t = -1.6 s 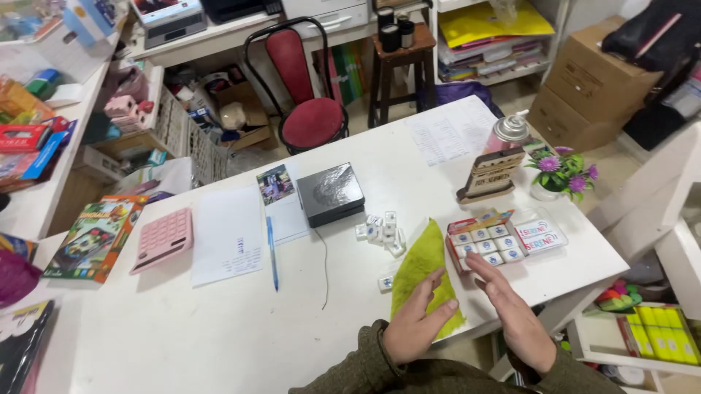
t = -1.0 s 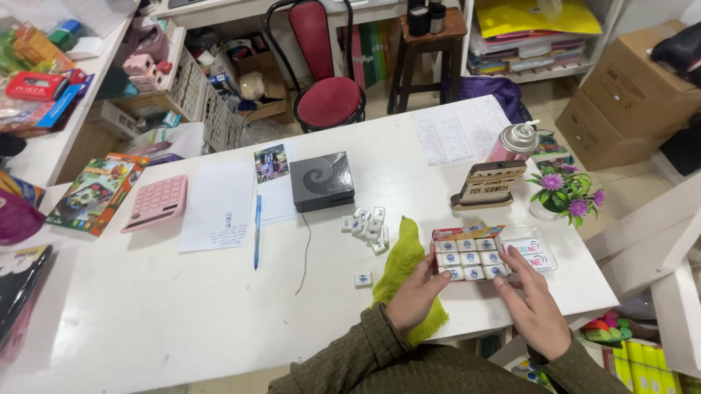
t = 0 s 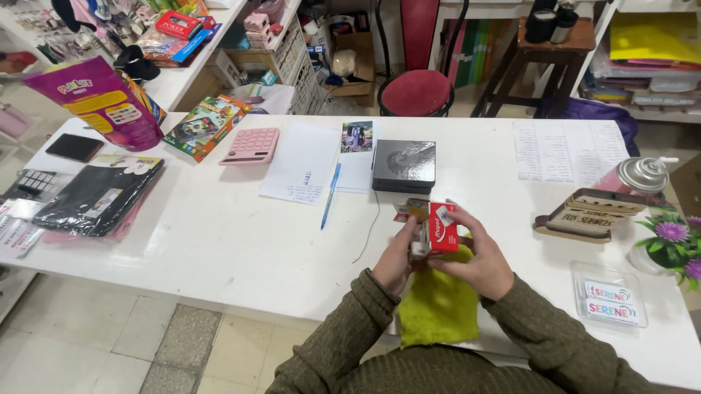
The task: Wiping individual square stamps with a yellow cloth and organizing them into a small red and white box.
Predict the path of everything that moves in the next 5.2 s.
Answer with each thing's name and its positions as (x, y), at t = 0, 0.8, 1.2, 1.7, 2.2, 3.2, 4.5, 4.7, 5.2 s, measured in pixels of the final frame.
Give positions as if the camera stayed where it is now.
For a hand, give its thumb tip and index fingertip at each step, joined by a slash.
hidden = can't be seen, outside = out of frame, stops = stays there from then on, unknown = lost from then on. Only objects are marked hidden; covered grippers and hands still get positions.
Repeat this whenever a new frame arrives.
red and white cardboard box: (432, 228) (414, 212) (444, 202) (487, 222) (496, 247) (497, 263) (432, 232) (414, 227) (431, 234)
yellow cloth: (438, 303) (438, 303) (438, 303) (438, 303) (438, 303) (438, 303) (438, 303) (436, 284) (538, 261)
white cardboard insert: hidden hidden (419, 224) (433, 228) hidden hidden (434, 241) (414, 234) (431, 240)
batch of white square stamps: (418, 243) (406, 250) (413, 235) stops
left hand: (414, 213)/(420, 219) (382, 215)/(394, 207) (387, 223)/(385, 208) (422, 239)/(400, 211) (440, 251)/(423, 218) (453, 250)/(436, 210) (398, 244)/(397, 223) (389, 247)/(381, 218) (407, 249)/(405, 222)
right hand: (427, 262)/(445, 209) (412, 239)/(416, 187) (437, 232)/(459, 177) (485, 239)/(518, 193) (495, 283)/(533, 226) (507, 304)/(545, 246) (459, 295)/(467, 262) (421, 325)/(434, 282) (550, 277)/(548, 265)

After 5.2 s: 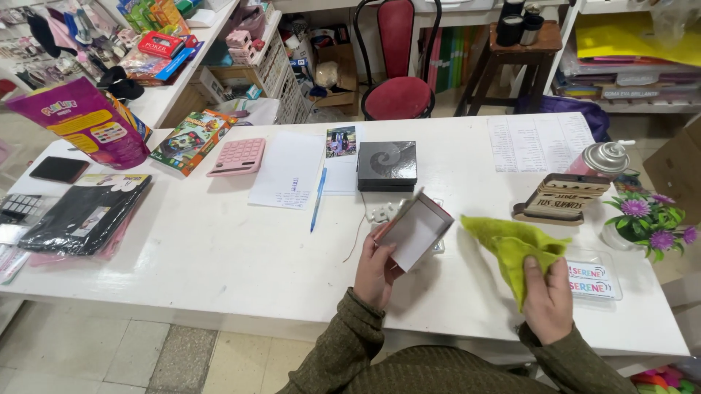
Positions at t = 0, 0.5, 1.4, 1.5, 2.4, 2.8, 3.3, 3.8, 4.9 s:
red and white cardboard box: (415, 231) (457, 256) (237, 392) outside outside (249, 390) (298, 334) (325, 297) (312, 273)
yellow cloth: (517, 250) (439, 293) outside outside outside (277, 383) (320, 361) (350, 315) (319, 338)
white cardboard insert: (415, 238) hidden hidden hidden hidden hidden hidden hidden (286, 347)
left hand: (393, 248)/(390, 222) (427, 277)/(434, 248) outside outside outside outside (293, 358)/(268, 336) (310, 311)/(298, 289) (269, 363)/(277, 335)
right hand: (530, 263)/(527, 252) (445, 297)/(449, 289) outside outside outside (287, 368)/(273, 353) (331, 353)/(312, 331) (356, 310)/(341, 298) (332, 348)/(303, 335)

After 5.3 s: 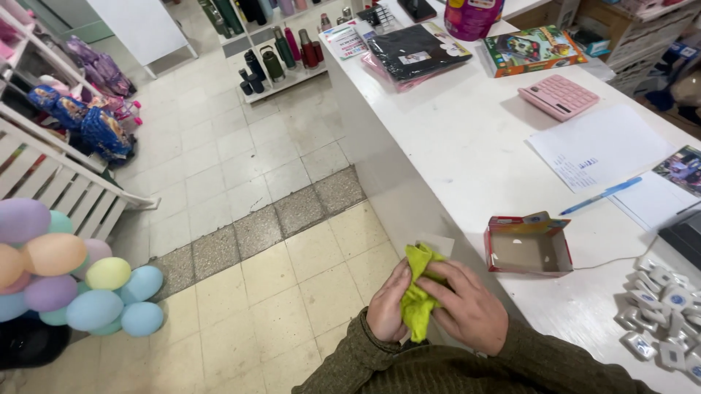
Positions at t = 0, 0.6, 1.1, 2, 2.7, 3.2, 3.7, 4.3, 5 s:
red and white cardboard box: (528, 245) (528, 245) (528, 245) (438, 288) (382, 314) (305, 384) outside outside outside
yellow cloth: (419, 290) (428, 262) (480, 259) (472, 283) (413, 347) outside outside outside outside
white cardboard insert: (436, 247) (411, 296) (411, 245) (406, 246) (356, 277) (280, 341) outside outside outside
left hand: (406, 273)/(422, 250) (401, 268)/(425, 249) (404, 250)/(401, 227) (427, 286)/(410, 249) (385, 333)/(362, 288) outside/(292, 347) outside outside outside
right hand: (429, 306)/(420, 277) (442, 280)/(426, 251) (494, 280)/(486, 255) (458, 281)/(451, 268) (424, 360)/(402, 340) outside outside outside outside

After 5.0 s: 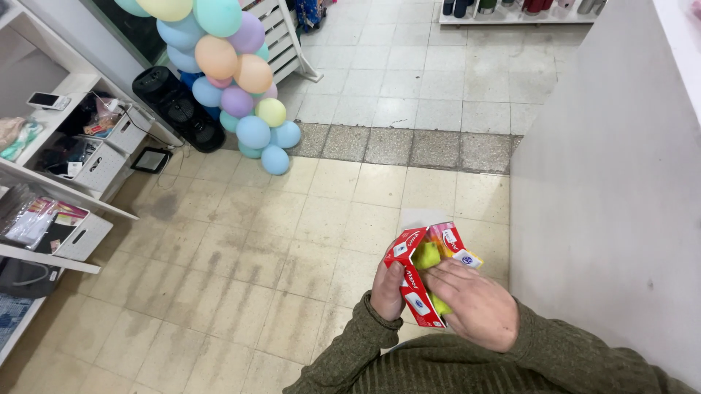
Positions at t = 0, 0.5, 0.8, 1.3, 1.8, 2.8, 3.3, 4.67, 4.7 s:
red and white cardboard box: (425, 269) (426, 260) (438, 266) (431, 262) (400, 232) (444, 234) (428, 237) (683, 298) (698, 304)
yellow cloth: (430, 268) (445, 284) (470, 254) (472, 241) (439, 284) (453, 286) (441, 295) outside outside
white cardboard insert: (422, 218) (413, 213) (414, 208) (409, 209) (387, 196) (422, 208) (404, 201) (663, 227) (680, 229)
left hand: (400, 264)/(420, 231) (416, 256)/(414, 224) (397, 240)/(411, 215) (406, 244)/(414, 220) (388, 229)/(391, 207) (425, 247)/(423, 216) (408, 237)/(404, 213) (653, 295)/(648, 236) (666, 296)/(662, 238)
right hand: (448, 314)/(429, 275) (442, 305)/(429, 296) (466, 269)/(458, 266) (481, 257)/(480, 220) (443, 309)/(428, 282) (457, 282)/(451, 261) (451, 289)/(448, 266) outside outside

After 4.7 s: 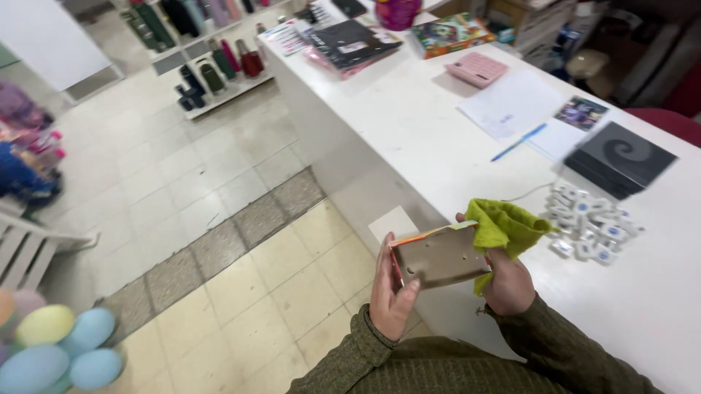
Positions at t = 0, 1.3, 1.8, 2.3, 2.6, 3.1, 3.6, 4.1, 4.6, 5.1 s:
red and white cardboard box: (439, 257) (612, 334) (612, 334) (612, 334) (612, 334) (612, 334) (612, 334) (612, 334) (612, 334) (606, 327)
yellow cloth: (504, 230) outside (553, 284) (534, 279) (565, 297) (584, 325) outside (608, 392) (596, 382) (599, 382)
white cardboard insert: (391, 224) (594, 246) (564, 243) (536, 239) (538, 235) (543, 329) (615, 301) (621, 314) (633, 316) (631, 327)
left hand: (417, 279)/(392, 232) (590, 243)/(610, 217) (547, 259)/(569, 259) (526, 225)/(546, 228) (528, 214)/(540, 220) (570, 301)/(553, 313) (588, 287)/(588, 274) (596, 307)/(611, 271) (624, 294)/(598, 300) (614, 308)/(616, 273)
right hand: (481, 263)/(468, 231) outside (547, 288)/(588, 245) (533, 287)/(537, 259) (539, 298)/(575, 262) (578, 328)/(596, 297) outside outside/(629, 370) outside/(619, 366) outside/(619, 364)

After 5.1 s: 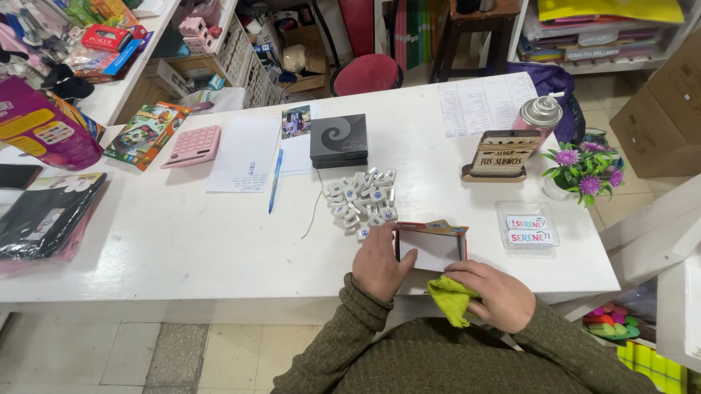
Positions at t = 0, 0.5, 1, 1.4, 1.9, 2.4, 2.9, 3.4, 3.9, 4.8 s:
red and white cardboard box: (430, 246) (432, 245) (439, 236) (450, 223) stops
yellow cloth: (451, 299) (452, 296) (455, 284) (458, 276) (400, 270) (328, 334) outside outside (368, 393) (464, 257)
white cardboard insert: (428, 251) (428, 251) (437, 243) (436, 234) stops
single white square stamp: (364, 231) (364, 231) (364, 231) (361, 240) (357, 252) hidden hidden hidden outside (422, 257)
left hand: (412, 249)/(393, 224) (422, 250)/(406, 249) (411, 236)/(406, 223) (361, 233)/(362, 223) (351, 263)/(339, 245) (305, 373)/(294, 338) outside outside outside (427, 267)/(411, 243)
right hand: (463, 304)/(448, 275) (464, 302)/(448, 274) (470, 288)/(455, 261) (475, 282)/(452, 251) (402, 264)/(393, 258) (320, 346)/(312, 327) outside outside outside (427, 249)/(444, 257)

